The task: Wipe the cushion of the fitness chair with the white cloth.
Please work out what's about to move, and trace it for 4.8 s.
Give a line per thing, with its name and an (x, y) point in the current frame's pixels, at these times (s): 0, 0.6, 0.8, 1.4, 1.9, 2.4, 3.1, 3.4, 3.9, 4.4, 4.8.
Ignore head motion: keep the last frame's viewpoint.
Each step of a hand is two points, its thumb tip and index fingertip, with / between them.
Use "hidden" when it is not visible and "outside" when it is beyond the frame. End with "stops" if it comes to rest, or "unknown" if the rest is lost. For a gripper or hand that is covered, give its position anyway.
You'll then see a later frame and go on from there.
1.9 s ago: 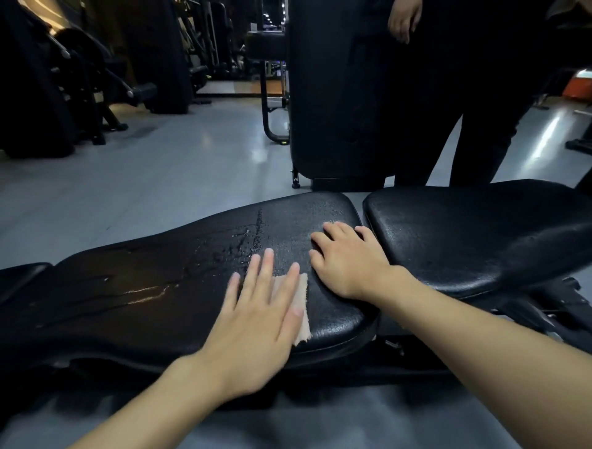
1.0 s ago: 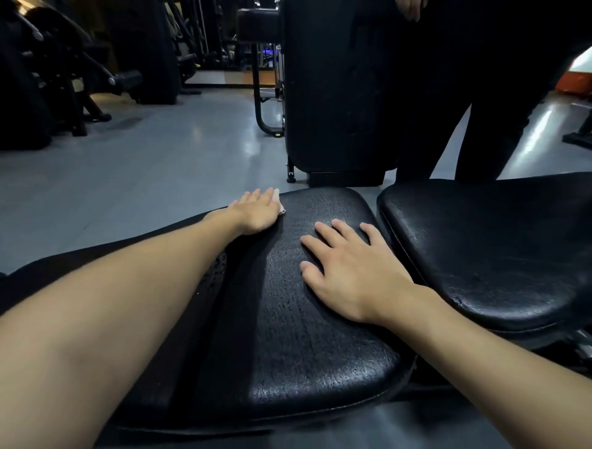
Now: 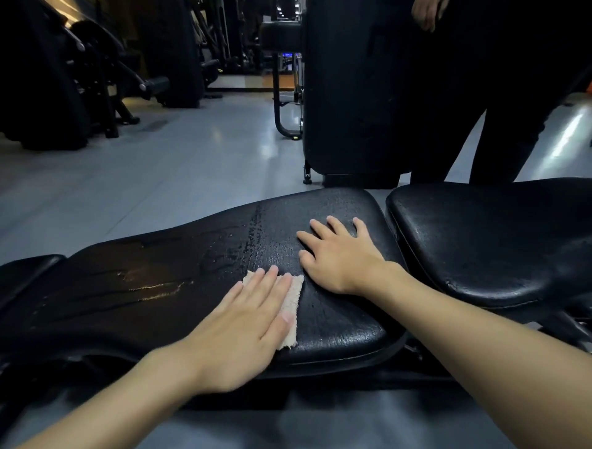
white cloth: (278, 304) (273, 205) (272, 216) (245, 326) (239, 240) (248, 214) (180, 316) (207, 274) (239, 214) (175, 306) (186, 288)
left hand: (289, 311)/(291, 269) (278, 205)/(272, 194) (280, 216)/(275, 204) (263, 335)/(262, 288) (254, 241)/(256, 223) (262, 219)/(264, 205) (191, 340)/(216, 289) (214, 283)/(236, 254) (249, 215)/(249, 202) (187, 316)/(210, 278) (195, 293)/(214, 263)
right hand: (302, 248)/(298, 231) (302, 248)/(299, 227) (304, 247)/(302, 228) (282, 248)/(279, 230) (273, 256)/(270, 239) (277, 251)/(276, 230) (253, 254)/(254, 233) (245, 254)/(251, 237) (247, 254)/(251, 234) (249, 253)/(254, 234) (230, 254)/(236, 238)

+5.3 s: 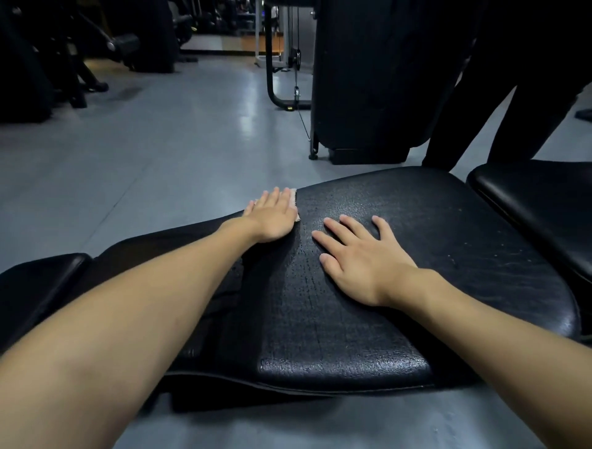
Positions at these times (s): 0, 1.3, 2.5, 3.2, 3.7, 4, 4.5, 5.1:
white cloth: (282, 203) (257, 216) (234, 245) (210, 316) (208, 273) (213, 224) (179, 321) (183, 259)
left hand: (291, 206)/(284, 189) (273, 224)/(272, 202) (245, 252)/(244, 226) (223, 330)/(226, 286) (218, 276)/(219, 245) (222, 223)/(218, 208) (189, 328)/(191, 286) (192, 264)/(192, 239)
right hand: (323, 250)/(314, 226) (296, 256)/(287, 233) (275, 264)/(268, 240) (278, 264)/(270, 241) (251, 269)/(245, 243) (251, 265)/(245, 240) (254, 266)/(250, 243) (217, 282)/(211, 256)

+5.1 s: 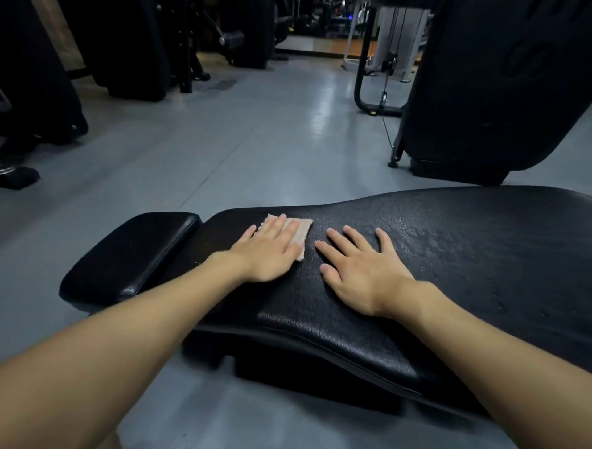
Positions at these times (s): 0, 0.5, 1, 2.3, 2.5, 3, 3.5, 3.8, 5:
white cloth: (287, 234) (281, 247) (256, 268) (236, 248) (245, 218) (206, 263) (213, 247) (238, 217) (271, 223)
left hand: (297, 240)/(295, 218) (290, 252)/(290, 227) (267, 273)/(270, 244) (241, 251)/(242, 229) (252, 216)/(250, 202) (211, 267)/(214, 242) (217, 249)/(218, 231) (244, 217)/(244, 203) (261, 260)/(241, 228)
right hand: (323, 261)/(316, 237) (328, 258)/(321, 235) (294, 256)/(289, 235) (265, 261)/(262, 237) (264, 259)/(261, 236) (265, 258)/(261, 237) (265, 261)/(261, 238) (264, 256)/(262, 235) (269, 217)/(271, 207)

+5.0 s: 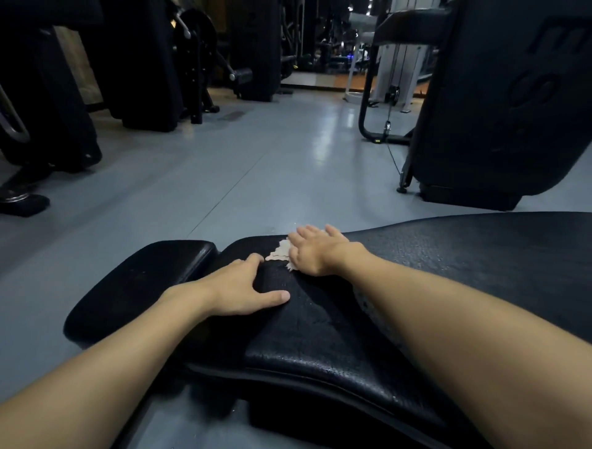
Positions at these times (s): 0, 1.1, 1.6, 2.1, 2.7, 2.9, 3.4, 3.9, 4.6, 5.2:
white cloth: (294, 252) outside (548, 255) (538, 263) (371, 257) (318, 256) (234, 261) (276, 282) (359, 279) (591, 283)
left hand: (290, 295)/(263, 258) (510, 317)/(462, 256) (500, 309)/(458, 250) (573, 265)/(562, 240) (385, 261)/(382, 240) (328, 261)/(328, 240) (239, 264)/(238, 247) (290, 283)/(289, 259) (308, 288)/(311, 257) (468, 296)/(464, 277)
right hand: (293, 246)/(293, 235) outside (532, 256)/(527, 230) outside/(583, 234) (432, 264)/(425, 235) (377, 268)/(370, 246) (369, 268)/(364, 246) (425, 269)/(417, 248) (337, 284)/(334, 256) (573, 282)/(559, 251)

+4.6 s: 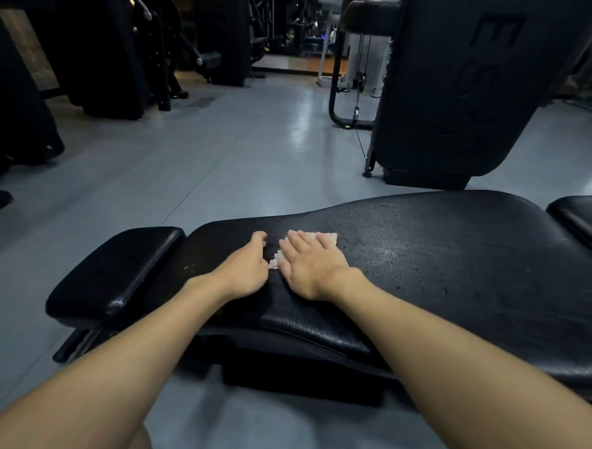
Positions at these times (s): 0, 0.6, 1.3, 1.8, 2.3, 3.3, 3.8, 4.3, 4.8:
white cloth: (301, 252) (467, 244) (523, 272) (369, 277) (322, 271) (203, 299) (309, 312) (306, 324) (573, 329)
left hand: (259, 261)/(263, 236) (376, 258)/(379, 245) (400, 257)/(404, 240) (350, 243)/(365, 229) (329, 271)/(329, 247) (206, 296)/(216, 269) (307, 305)/(320, 277) (283, 281)/(303, 273) (408, 315)/(414, 311)
right hand: (281, 256)/(282, 235) (452, 244)/(450, 222) (506, 272)/(518, 251) (380, 263)/(377, 230) (429, 270)/(425, 243) (344, 309)/(346, 310) (363, 313)/(361, 295) (303, 314)/(312, 288) outside

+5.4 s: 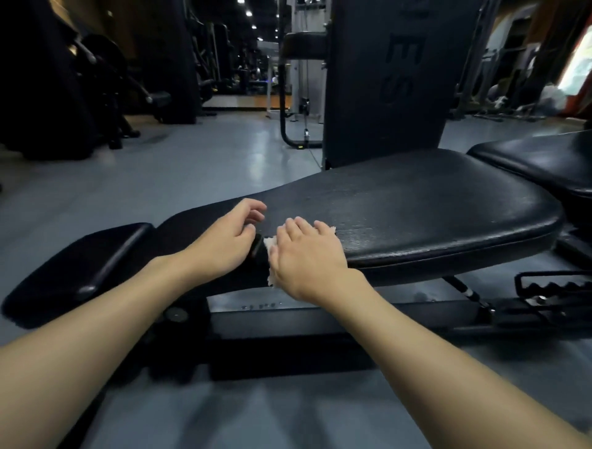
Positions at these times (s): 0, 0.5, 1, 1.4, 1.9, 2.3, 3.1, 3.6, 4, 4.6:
white cloth: (289, 255) (215, 268) (142, 282) (224, 261) (239, 264) (231, 266) (320, 265) (335, 263) (369, 252) (426, 236)
left hand: (248, 226)/(266, 210) (221, 266)/(231, 232) (149, 306)/(155, 257) (223, 287)/(229, 238) (245, 288)/(248, 235) (229, 291)/(242, 239) (318, 287)/(335, 227) (334, 290)/(348, 227) (360, 284)/(352, 214) (343, 223)/(341, 229)
right hand: (272, 243)/(283, 227) (255, 238)/(263, 232) (253, 241)/(264, 241) (274, 235)/(281, 234) (314, 235)/(315, 239) (320, 223)/(327, 238) (382, 206)/(389, 235) (432, 195)/(424, 223) (409, 218)/(397, 201) (401, 224)/(399, 225)

